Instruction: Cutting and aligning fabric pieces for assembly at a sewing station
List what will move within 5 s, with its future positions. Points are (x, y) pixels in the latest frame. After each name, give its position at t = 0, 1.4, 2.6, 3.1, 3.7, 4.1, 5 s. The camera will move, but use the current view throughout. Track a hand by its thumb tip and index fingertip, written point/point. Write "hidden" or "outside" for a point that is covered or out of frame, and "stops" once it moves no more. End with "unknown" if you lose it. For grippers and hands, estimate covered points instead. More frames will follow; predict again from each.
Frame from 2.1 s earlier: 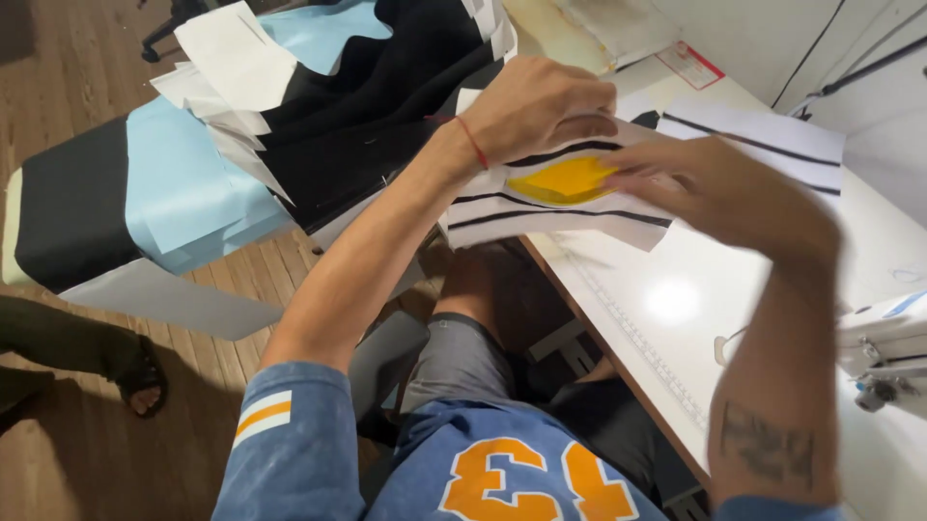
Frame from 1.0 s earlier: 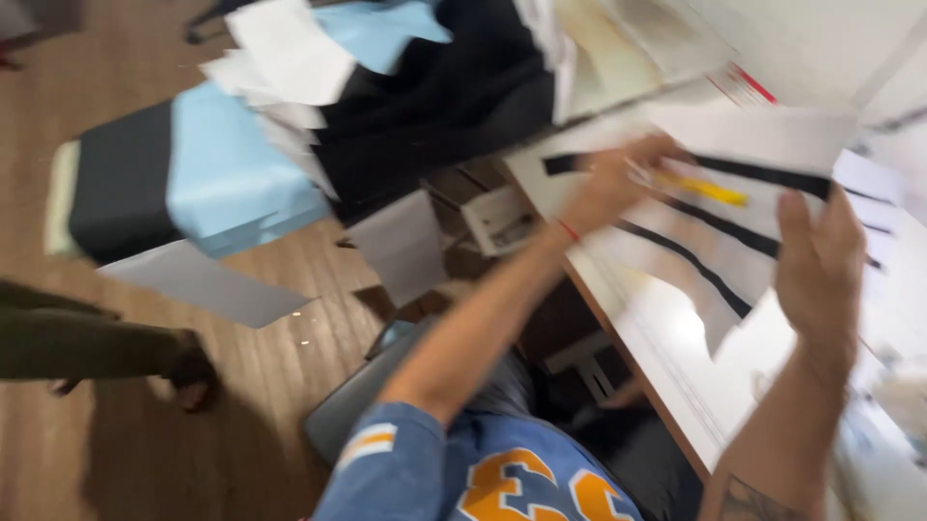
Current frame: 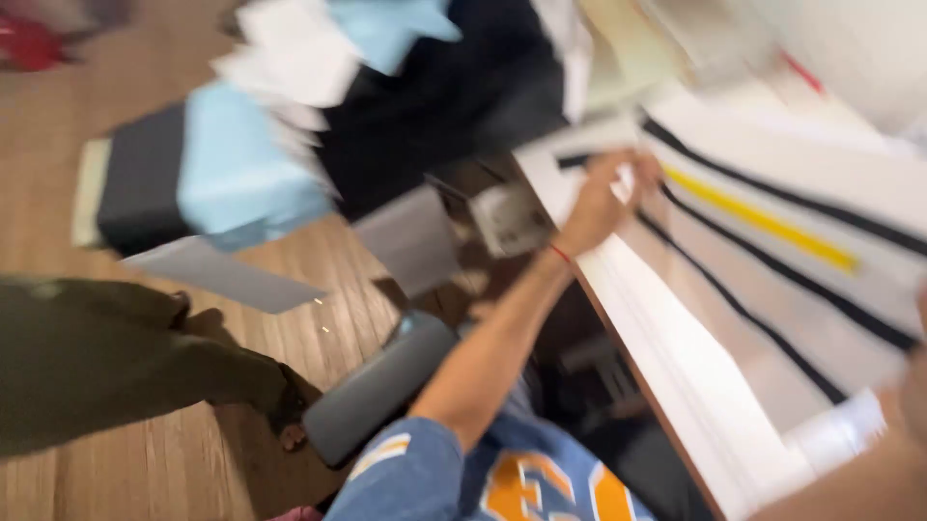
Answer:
striped white panel with yellow zipper: (768, 253) (650, 273) (654, 295) (672, 300) (638, 311) (655, 307) (672, 284)
left hand: (646, 182)/(641, 160) (707, 321)/(710, 285) (714, 309)/(725, 266) (648, 227)/(633, 188) (565, 197)/(574, 195) (584, 158)/(592, 155) (708, 286)/(719, 246)
right hand: (895, 250)/(879, 243) (712, 286)/(719, 285) (734, 341)/(758, 321) (719, 333)/(795, 323) (717, 376)/(740, 392) (733, 411)/(754, 415) (696, 281)/(731, 264)

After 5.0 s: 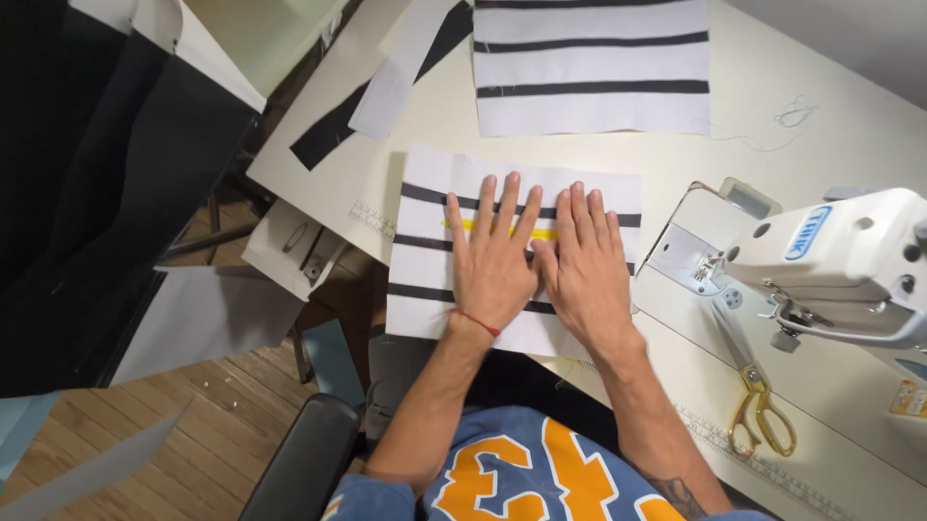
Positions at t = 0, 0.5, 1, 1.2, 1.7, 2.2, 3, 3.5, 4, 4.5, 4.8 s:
striped white panel with yellow zipper: (514, 249) (517, 251) (518, 254) (517, 256) (511, 259) (492, 259) (438, 214) stops
black fabric strip: (348, 116) (348, 116) (348, 116) (348, 116) (427, 58) (396, 65) (581, 263) (665, 285) (725, 425) (749, 465) (773, 512)
white fabric strip: (401, 68) (401, 68) (401, 68) (401, 68) (407, 46) (368, 61) (581, 276) (726, 339) outside outside outside
white fabric strip marked L: hidden hidden hidden hidden hidden hidden hidden (779, 289) (869, 467) (875, 429) (875, 429)
left hand: (546, 239)/(538, 189) (535, 223)/(487, 161) (467, 175)/(463, 160) (461, 152)/(450, 160) (403, 107)/(368, 81) (377, 95)/(359, 81) (523, 390)/(531, 344) (673, 319)/(653, 337) (754, 445)/(765, 430) (743, 498)/(766, 478) outside/(800, 519)
right hand: (532, 241)/(560, 198) (521, 250)/(557, 193) (520, 256)/(557, 198) (520, 257)/(555, 200) (519, 263)/(555, 202) (467, 283)/(483, 214) (575, 263)/(567, 231) (711, 352)/(728, 327) outside outside outside

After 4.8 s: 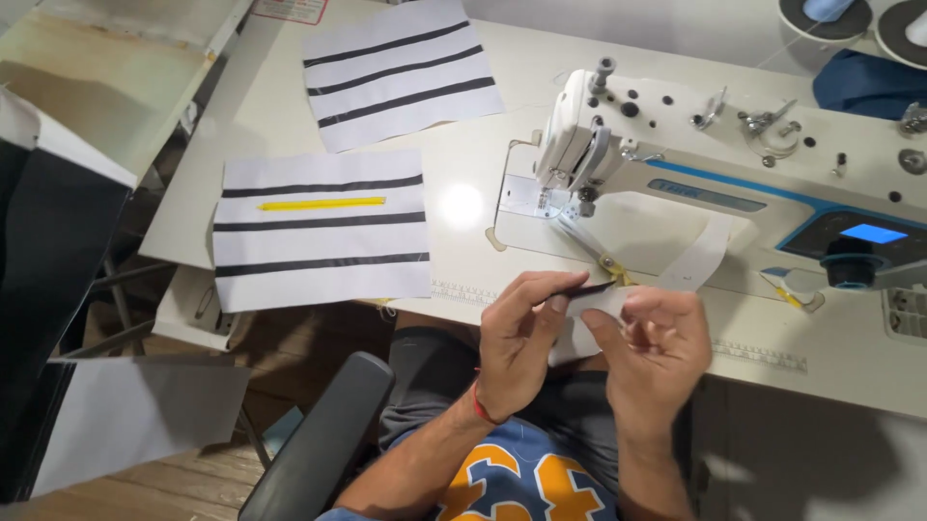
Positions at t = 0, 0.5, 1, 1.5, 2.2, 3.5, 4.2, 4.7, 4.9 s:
black fabric strip: (579, 292) (607, 263) (605, 262) hidden hidden (405, 214) (405, 215) (411, 208) (411, 210)
white fabric strip: (587, 321) (601, 289) (596, 287) (522, 245) (459, 209) (468, 196) (464, 196) (447, 181) (448, 184)
left hand: (559, 298)/(580, 276) (600, 283)/(597, 281) (581, 271)/(587, 266) (612, 219)/(600, 220) (514, 216)/(515, 212) (522, 195)/(525, 190) (521, 193)/(524, 189) (529, 212)/(528, 213) (530, 213)/(531, 209)
right hand: (588, 314)/(634, 308) (611, 279)/(614, 260) (609, 268)/(610, 262) (625, 255)/(630, 258) (527, 239)/(537, 224) (532, 238)/(538, 218) (533, 239)/(538, 217) (535, 245)/(542, 225) (535, 246)/(540, 227)

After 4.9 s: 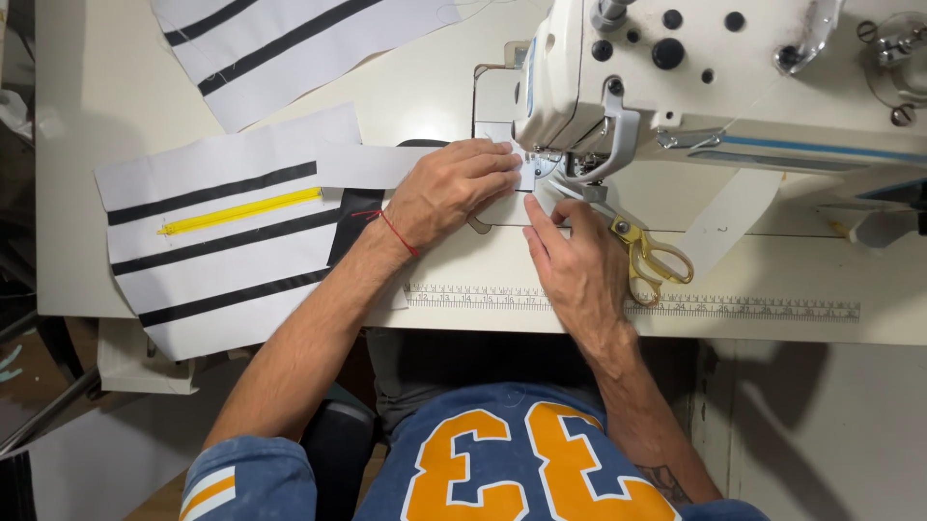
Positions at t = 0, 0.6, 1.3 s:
white fabric strip: (398, 168) (407, 160) (422, 158)

